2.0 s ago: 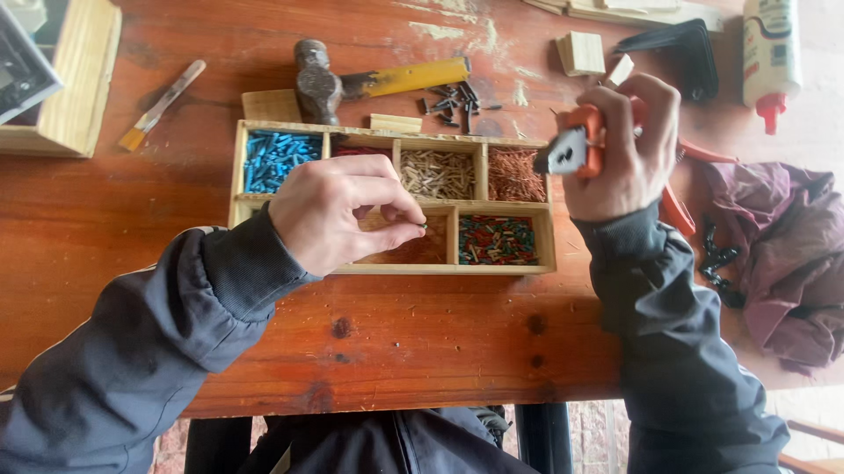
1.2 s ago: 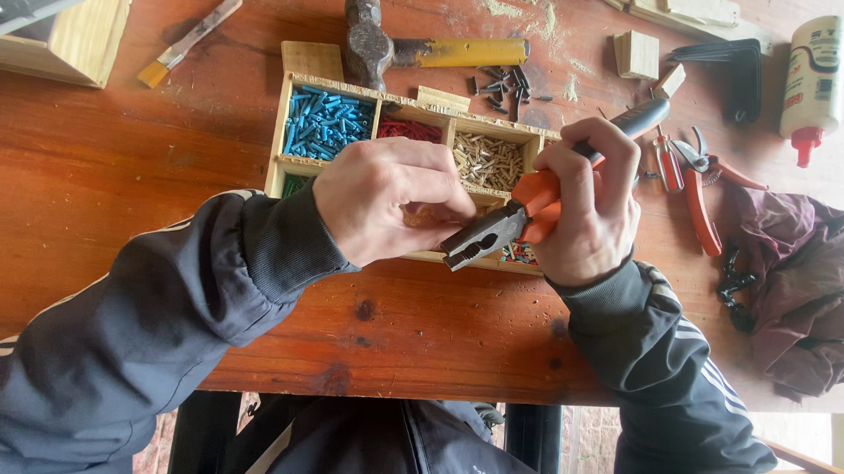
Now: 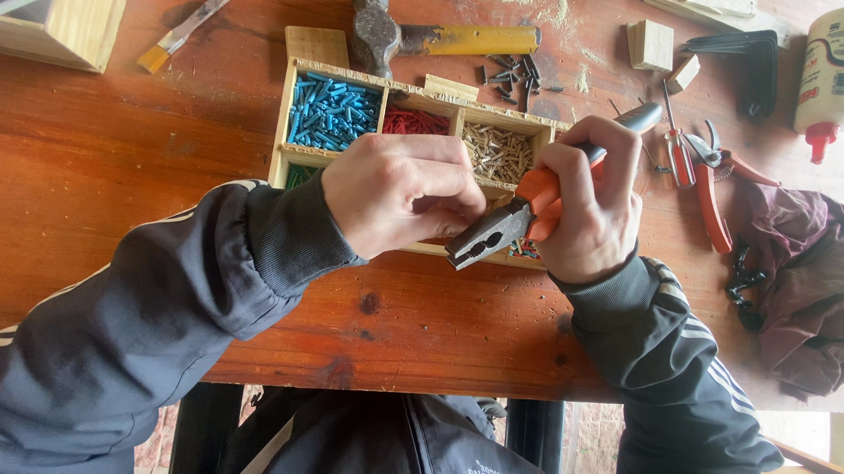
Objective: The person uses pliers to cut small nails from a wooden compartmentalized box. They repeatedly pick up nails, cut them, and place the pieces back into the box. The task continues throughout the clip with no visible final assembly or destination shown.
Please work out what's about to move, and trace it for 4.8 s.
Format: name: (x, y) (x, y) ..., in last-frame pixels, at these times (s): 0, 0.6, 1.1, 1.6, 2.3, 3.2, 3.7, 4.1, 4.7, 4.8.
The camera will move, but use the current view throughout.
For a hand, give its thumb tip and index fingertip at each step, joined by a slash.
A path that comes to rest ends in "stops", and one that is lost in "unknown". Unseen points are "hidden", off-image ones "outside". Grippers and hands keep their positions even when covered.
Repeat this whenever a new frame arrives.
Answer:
orange-handled pliers: (542, 196) (541, 203) (547, 199) (545, 198) (537, 204) (542, 212) (541, 212) (539, 216) (542, 197) (543, 197)
left hand: (475, 217)/(473, 216) (473, 220)/(473, 220) (481, 215)/(485, 210) (473, 215)/(477, 210) (474, 218)/(476, 216) (475, 220)/(476, 219) (476, 227)/(474, 221) (475, 239)/(471, 232) (465, 218)/(477, 210) (467, 216)/(471, 214)
right hand: (567, 182)/(541, 165) (534, 178)/(539, 173) (528, 212)/(547, 158) (521, 193)/(545, 158) (511, 187)/(541, 162) (521, 168)/(543, 186) (525, 209)/(532, 194) (526, 193)/(535, 196) (543, 154)/(557, 162) (524, 139)/(560, 159)

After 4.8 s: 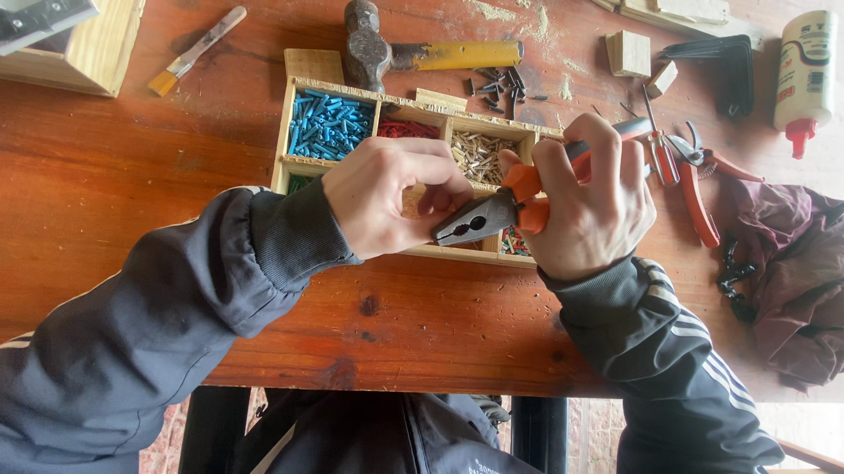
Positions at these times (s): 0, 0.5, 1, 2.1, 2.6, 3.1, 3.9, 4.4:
orange-handled pliers: (530, 198) (529, 208) (527, 217) (523, 222) (528, 219) (591, 204) (570, 213) (566, 211)
tiny dark wire piece: hidden hidden hidden hidden hidden (469, 235) (416, 177) (384, 185)
left hand: (459, 218)/(462, 216) (467, 232)/(465, 230) (467, 238)/(465, 233) (462, 237)/(459, 235) (462, 234)/(462, 233) (460, 234)/(455, 232) (404, 173)/(407, 172) (372, 176)/(369, 176)
right hand: (509, 144)/(544, 161) (512, 154)/(535, 178) (518, 168)/(542, 198) (520, 173)/(541, 202) (523, 174)/(548, 204) (581, 152)/(595, 190) (561, 177)/(586, 207) (562, 222)/(569, 199)

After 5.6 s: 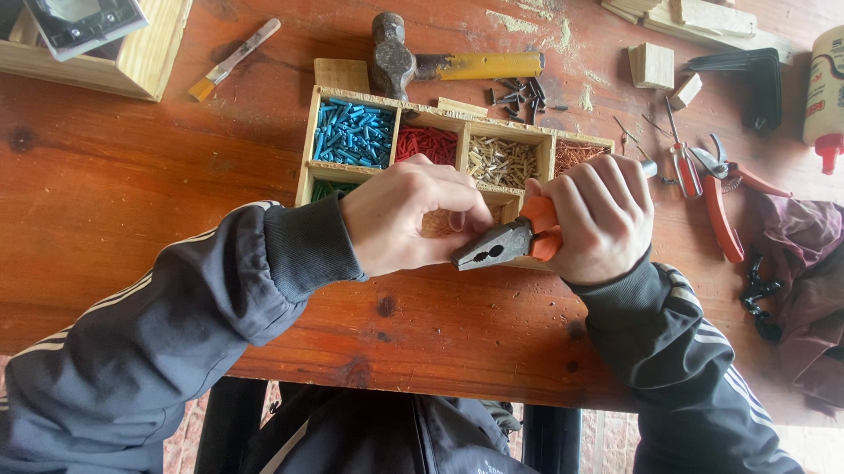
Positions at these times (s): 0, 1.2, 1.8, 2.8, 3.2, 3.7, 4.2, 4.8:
orange-handled pliers: (542, 228) (590, 204) (546, 206) (454, 164) (592, 136) (696, 149) (677, 142) (677, 139)
left hand: (481, 242)/(481, 241) (461, 210)/(450, 208) (446, 165)/(481, 174) (390, 109)/(372, 108) (386, 112)/(381, 113) (535, 223)/(541, 222) (528, 205)/(513, 225) (563, 229)/(563, 233)
right hand: (534, 186)/(555, 206) (584, 185)/(588, 191) (538, 207)/(558, 186) (478, 157)/(457, 120) (593, 134)/(590, 112) (664, 120)/(661, 122) (648, 118)/(650, 130) (650, 117)/(654, 129)

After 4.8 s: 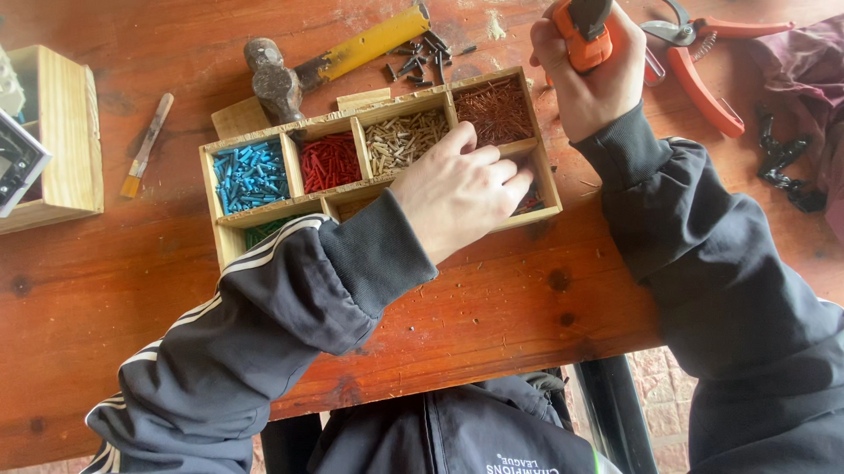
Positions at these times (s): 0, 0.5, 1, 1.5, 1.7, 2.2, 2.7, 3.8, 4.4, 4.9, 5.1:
orange-handled pliers: (584, 34) (578, 38) (580, 35) (594, 53) (559, 88) (516, 128) (503, 148) (516, 152) (521, 145) (511, 150) (513, 150)
small green wire piece: hidden hidden hidden (410, 141) (388, 158) (424, 184) (442, 198) hidden hidden hidden hidden
left hand: (506, 182)/(510, 185) (496, 172)/(490, 197) (509, 175)/(518, 179) (398, 132)/(404, 128) (376, 156)/(381, 146) (415, 191)/(416, 171) (437, 213)/(439, 190) (441, 207)/(445, 190) (335, 123)/(358, 124) (425, 190)/(431, 177) (434, 203)/(440, 191)
right hand: (542, 23)/(556, 34) (534, 28)/(545, 40) (536, 27)/(548, 35) (554, 58)/(567, 31) (493, 79)/(539, 47) (480, 87)/(500, 82) (451, 113)/(487, 106) (466, 104)/(501, 116) (456, 122)/(496, 123) (475, 142)/(485, 144) (490, 139)/(483, 144)

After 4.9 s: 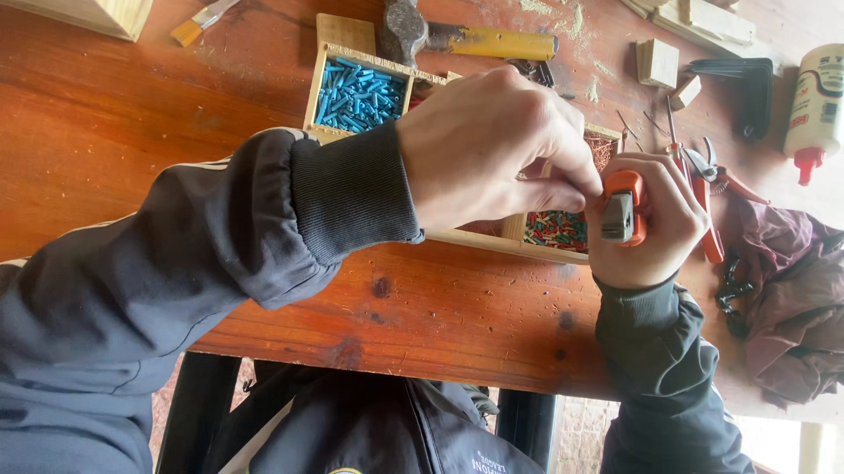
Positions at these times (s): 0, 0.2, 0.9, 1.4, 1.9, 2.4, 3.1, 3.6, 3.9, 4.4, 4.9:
orange-handled pliers: (625, 205) (622, 205) (651, 198) (640, 200) (623, 203) (620, 206) (614, 214) (657, 213) (647, 213) (646, 211) (609, 207)
small green wire piece: hidden hidden hidden (494, 186) (564, 210) hidden hidden (571, 219) (531, 220) hidden hidden
left hand: (581, 207)/(595, 199) (585, 222)/(595, 215) (514, 187)/(485, 196) (490, 176)/(501, 176) (546, 214)/(559, 209) (568, 239)/(595, 185) (588, 242)/(583, 228) (568, 228)/(564, 224) (524, 226)/(530, 221) (380, 175)/(369, 164) (555, 218)/(571, 200)
right hand: (595, 183)/(603, 189) (603, 186)/(598, 188) (605, 154)/(616, 160) (595, 157)/(612, 161) (618, 182)/(621, 164) (603, 183)/(616, 173) (605, 170)/(609, 204) (650, 163)/(651, 198) (641, 158)/(645, 208) (636, 162)/(642, 201) (615, 183)/(608, 192)

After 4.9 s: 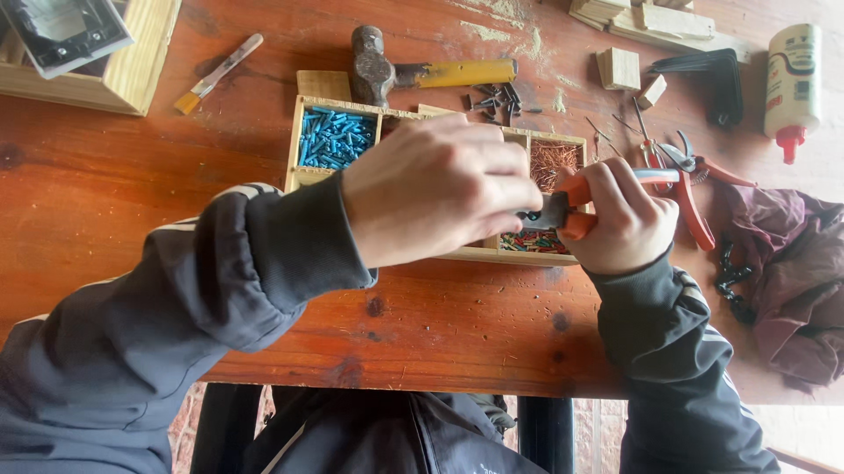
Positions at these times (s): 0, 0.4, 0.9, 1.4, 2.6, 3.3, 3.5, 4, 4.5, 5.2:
orange-handled pliers: (576, 205) (567, 202) (563, 200) (562, 196) (612, 173) (672, 141) (671, 137) (668, 137) stops
left hand: (516, 221)/(526, 202) (512, 190)/(511, 197) (501, 190)/(493, 205) (504, 186)/(498, 201) (427, 152)/(403, 148) (535, 212)/(520, 241) (544, 212)/(530, 238) (558, 202)/(583, 210) (546, 212)/(529, 238) (537, 202)/(532, 231)
right hand: (578, 182)/(573, 192) (580, 202)/(573, 193) (579, 203)/(565, 178) (575, 203)/(568, 175) (569, 168)/(606, 158) (638, 125)/(643, 131) (636, 124)/(638, 135) (634, 124)/(637, 133) (635, 124)/(639, 137) (629, 122)/(632, 133)

